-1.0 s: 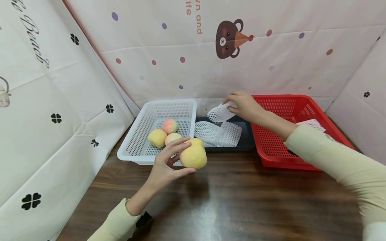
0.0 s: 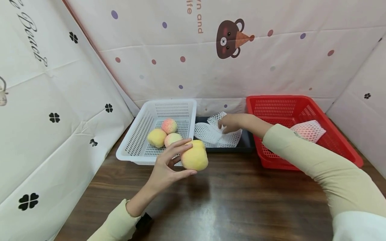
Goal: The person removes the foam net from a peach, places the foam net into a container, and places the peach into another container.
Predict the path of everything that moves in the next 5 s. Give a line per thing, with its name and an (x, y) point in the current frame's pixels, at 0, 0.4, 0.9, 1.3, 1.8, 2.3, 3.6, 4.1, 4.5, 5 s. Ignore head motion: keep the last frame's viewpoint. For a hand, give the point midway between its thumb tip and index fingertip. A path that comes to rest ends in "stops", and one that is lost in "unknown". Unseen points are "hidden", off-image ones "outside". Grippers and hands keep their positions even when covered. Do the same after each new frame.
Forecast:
yellow peach: (195, 156) (196, 155) (195, 155) (194, 154) (194, 152) (186, 147) (169, 130) (164, 123) (167, 118) (174, 119)
white foam net: (216, 120) (216, 118) (225, 120) stops
left hand: (194, 161) (195, 160) (194, 160) (194, 158) (192, 155) (185, 150) (169, 133) (165, 124) (169, 119) (177, 121)
right hand: (223, 133) (224, 130) (233, 128) (244, 137) (239, 148) (228, 151) (200, 155) (193, 156) stops

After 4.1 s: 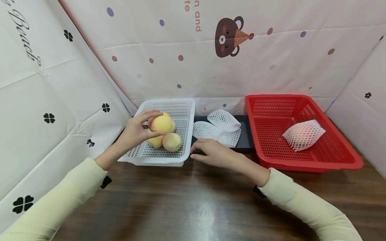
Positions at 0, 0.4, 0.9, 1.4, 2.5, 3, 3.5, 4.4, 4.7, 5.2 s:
yellow peach: (161, 124) (164, 119) (172, 120) (180, 124) (179, 130) stops
left hand: (163, 124) (167, 119) (175, 121) (182, 127) (188, 124) (191, 146) (204, 163) (217, 168) (227, 171) (244, 168)
right hand: (191, 157) (190, 156) (190, 156) (193, 157) (207, 150) (234, 146) (245, 146) (266, 141) (273, 139) (288, 134)

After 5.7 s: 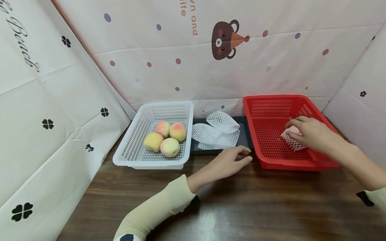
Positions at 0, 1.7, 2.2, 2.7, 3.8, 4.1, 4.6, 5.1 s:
pink and yellow peach: (294, 137) (294, 137) (297, 137) (299, 138) (291, 139) (290, 138) (289, 133) (286, 130)
white foam net: (293, 139) (293, 139) (295, 138) (296, 137) (289, 139) (289, 138) (287, 134) (284, 130)
left hand: (255, 156) (263, 145) stops
right hand: (291, 133) (305, 125) unknown

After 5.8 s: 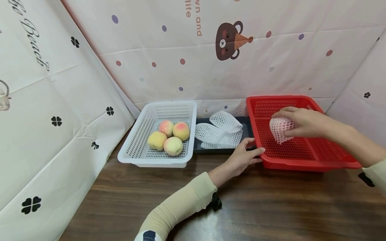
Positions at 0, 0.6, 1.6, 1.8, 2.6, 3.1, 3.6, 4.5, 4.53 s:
pink and yellow peach: (282, 127) (279, 130) (257, 138) (249, 146) (225, 171) (229, 168) stops
white foam net: (282, 129) (278, 132) (255, 140) (248, 148) (224, 172) (229, 168) stops
left hand: (265, 145) (262, 145) (237, 142) (229, 144) (221, 162) (220, 162) (216, 165) stops
right hand: (281, 128) (278, 131) (255, 140) (247, 148) (226, 174) (235, 169) (242, 176) (233, 168) (232, 168)

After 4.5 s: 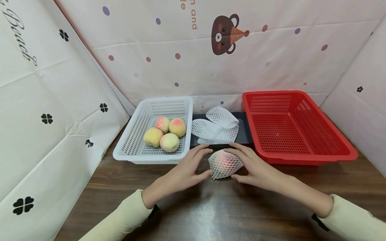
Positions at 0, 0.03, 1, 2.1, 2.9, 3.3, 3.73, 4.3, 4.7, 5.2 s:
pink and yellow peach: (225, 163) (225, 163) (225, 156) (228, 149) (224, 148) (218, 147) (210, 145) (190, 144) (183, 146) (181, 146)
white foam net: (225, 163) (225, 163) (224, 157) (226, 149) (225, 149) (223, 148) (224, 145) (232, 133) (224, 116) (209, 113)
left hand: (213, 162) (214, 162) (213, 157) (211, 149) (219, 151) (214, 152) (209, 149) (192, 146) (185, 147) (182, 147)
right hand: (230, 164) (230, 164) (225, 158) (226, 151) (225, 149) (223, 149) (233, 146) (245, 130) (231, 117) (216, 109)

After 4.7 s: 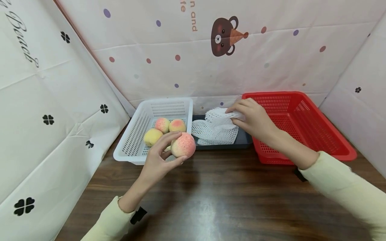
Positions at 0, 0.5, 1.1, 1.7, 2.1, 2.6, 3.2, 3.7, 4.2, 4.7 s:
pink and yellow peach: (183, 146) (181, 146) (183, 144) (182, 146) (179, 146) (171, 139) (156, 117) (152, 112) (153, 107) (156, 113)
white foam net: (224, 116) (209, 114) (202, 110) (202, 127) (206, 124) (208, 121) stops
left hand: (185, 147) (183, 147) (185, 146) (184, 147) (181, 146) (172, 139) (158, 115) (152, 109) (155, 104) (158, 110)
right hand: (231, 117) (216, 109) (207, 107) (204, 135) (206, 133) (211, 134) (206, 136) (200, 138) (199, 141) (199, 142)

